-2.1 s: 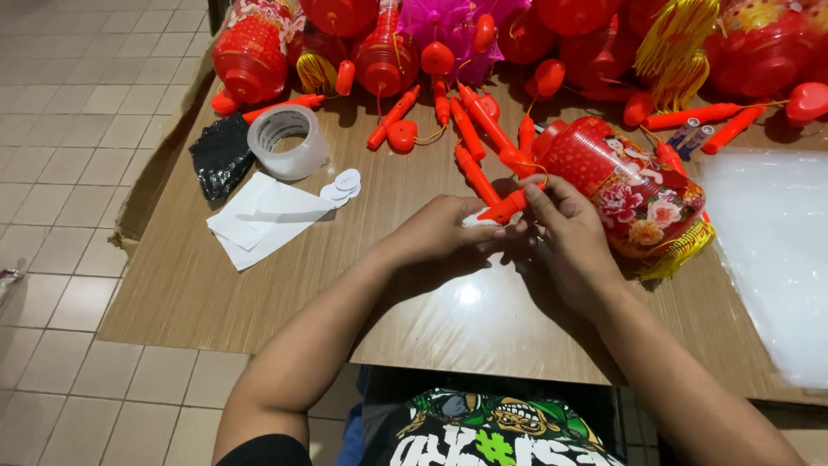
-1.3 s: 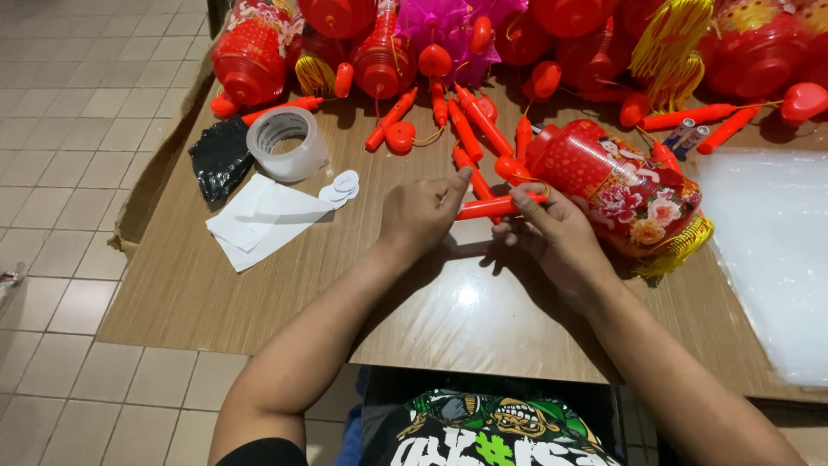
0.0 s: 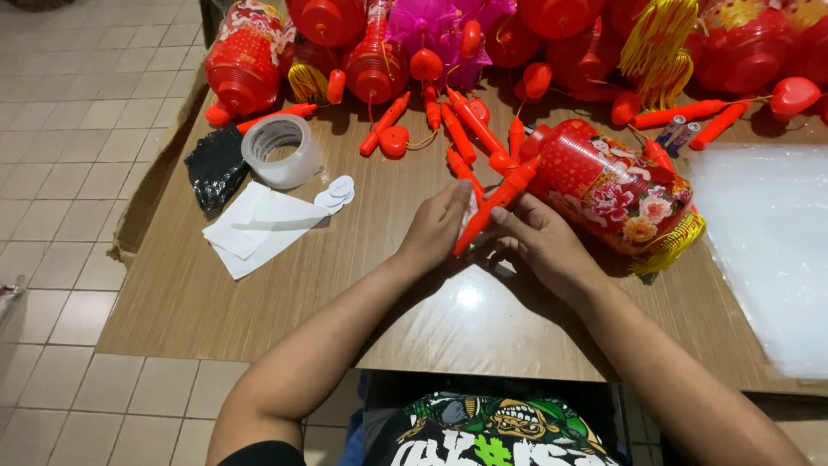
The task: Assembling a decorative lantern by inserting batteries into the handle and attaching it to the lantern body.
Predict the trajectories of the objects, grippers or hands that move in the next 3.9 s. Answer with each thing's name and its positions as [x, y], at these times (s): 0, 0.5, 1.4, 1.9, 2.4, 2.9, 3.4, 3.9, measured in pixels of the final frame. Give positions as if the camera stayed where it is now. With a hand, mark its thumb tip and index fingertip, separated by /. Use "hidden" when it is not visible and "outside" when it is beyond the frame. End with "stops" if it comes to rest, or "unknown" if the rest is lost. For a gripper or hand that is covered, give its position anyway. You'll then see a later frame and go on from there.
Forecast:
red plastic handle stick: [494, 207] [490, 228] [503, 230] [514, 205] [511, 223] [508, 217] [504, 210] [514, 198]
crumpled white tissue: [468, 212] [476, 211] [499, 209] [479, 191] [501, 203] [512, 222] [479, 200] [417, 179]
red heart-shaped ornament: [502, 163] [504, 167] [491, 169] [485, 169] [477, 184] [483, 190] [491, 205] [498, 220]
left hand: [471, 185]/[482, 200] [481, 207]/[478, 208] [496, 234]/[494, 219] [482, 203]/[478, 198] [499, 220]/[499, 216] [504, 241]/[512, 228] [476, 201]/[480, 193] [408, 156]/[422, 148]
right hand: [482, 212]/[476, 198] [487, 221]/[473, 195] [486, 239]/[490, 202] [492, 216]/[503, 186] [485, 239]/[482, 227] [499, 254]/[483, 237] [490, 220]/[487, 204] [503, 217]/[508, 192]

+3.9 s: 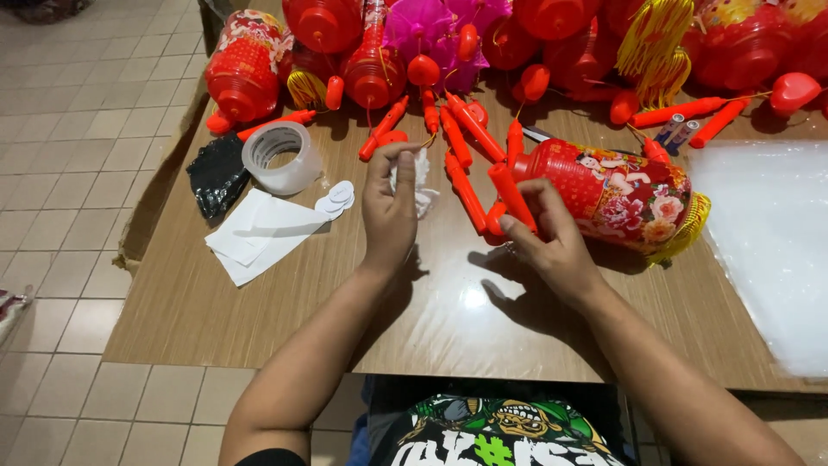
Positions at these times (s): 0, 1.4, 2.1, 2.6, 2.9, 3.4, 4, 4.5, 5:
red plastic handle stick: [514, 201] [489, 226] [486, 222] [483, 219] [482, 221] [484, 224] [487, 226] [491, 241] [491, 240]
crumpled white tissue: [417, 184] [450, 221] [438, 219] [433, 212] [434, 219] [438, 219] [444, 223] [459, 251] [463, 253]
red heart-shaped ornament: [498, 223] [493, 242] stops
left hand: [407, 160]/[420, 153] [455, 187]/[432, 219] [443, 190]/[437, 214] [440, 183]/[437, 209] [436, 191]/[430, 214] [442, 191]/[427, 216] [455, 197]/[438, 223] [479, 221]/[448, 254] [480, 214]/[447, 245]
right hand: [502, 220]/[507, 194] [484, 247]/[486, 223] [487, 246]/[488, 219] [483, 240]/[486, 215] [484, 244]/[488, 215] [486, 245]/[487, 213] [485, 242]/[490, 219] [484, 256]/[481, 233] [473, 256]/[477, 236]

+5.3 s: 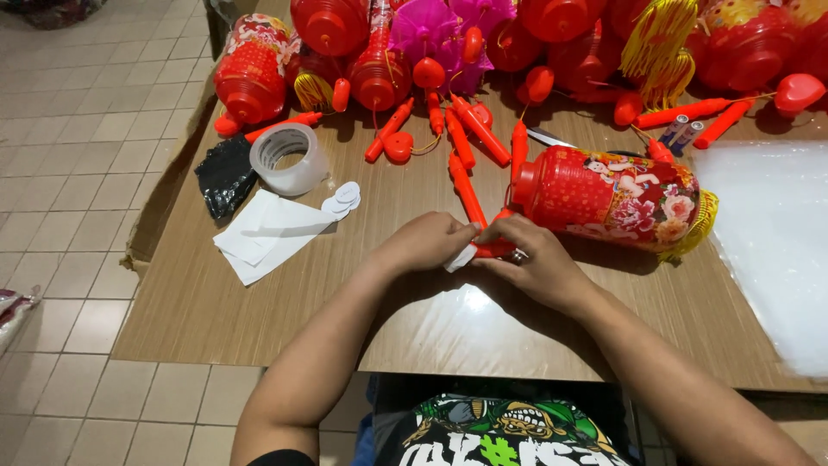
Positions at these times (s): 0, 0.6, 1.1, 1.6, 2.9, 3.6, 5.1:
red floral lantern with yellow tassel: [609, 197] [609, 197] [609, 197] [609, 191] [627, 213] [619, 211] [613, 209]
red plastic handle stick: [493, 250] [488, 216] [480, 224] [439, 250] hidden [370, 212] [396, 197]
crumpled white tissue: [461, 256] [464, 240] [470, 242] [458, 219] [437, 203] hidden hidden
red heart-shaped ornament: [499, 242] [499, 242] [515, 225] [493, 190] [504, 195] [479, 201] hidden
left hand: [475, 227]/[448, 262] [479, 203]/[462, 241] [502, 225]/[485, 239] [472, 186]/[482, 195] [456, 182]/[455, 195] [432, 174]/[443, 153] [521, 210]/[525, 167]
right hand: [476, 266]/[478, 240] [499, 230]/[499, 200] [495, 243]/[498, 211] [505, 222]/[518, 203] [508, 196]/[500, 176] [510, 177]/[469, 183] [531, 178]/[462, 183]

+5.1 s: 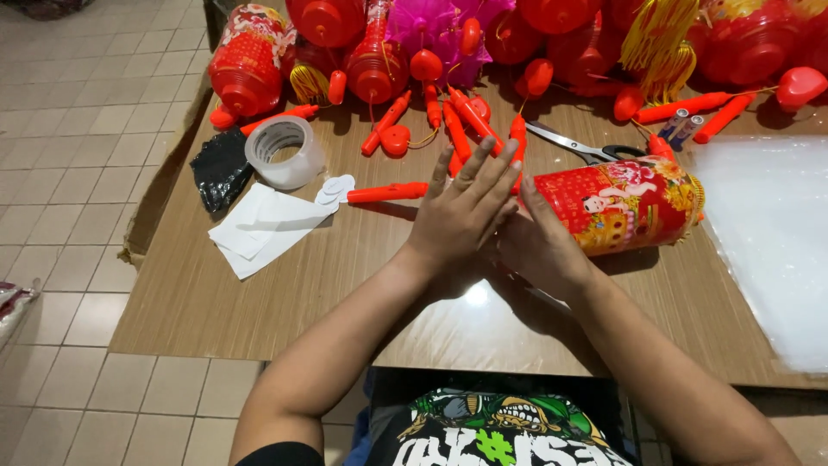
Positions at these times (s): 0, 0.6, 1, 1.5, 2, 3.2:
red plastic handle stick: [392, 193] [387, 201] [382, 196] [378, 213] stops
crumpled white tissue: hidden [478, 231] [472, 207] [474, 212] [483, 226] [491, 197]
red heart-shaped ornament: hidden [486, 236] [479, 228] [486, 205] hidden hidden
left hand: [519, 206]/[524, 162] [487, 192]/[498, 195] [484, 196]/[471, 187] [491, 229]/[471, 200] [498, 240]/[478, 226] [498, 214]/[483, 195]
right hand: [530, 174]/[460, 178] [464, 267]/[463, 196] [480, 240]/[466, 186] [489, 232]/[500, 193] [489, 212]/[494, 213] [520, 186]/[496, 198]

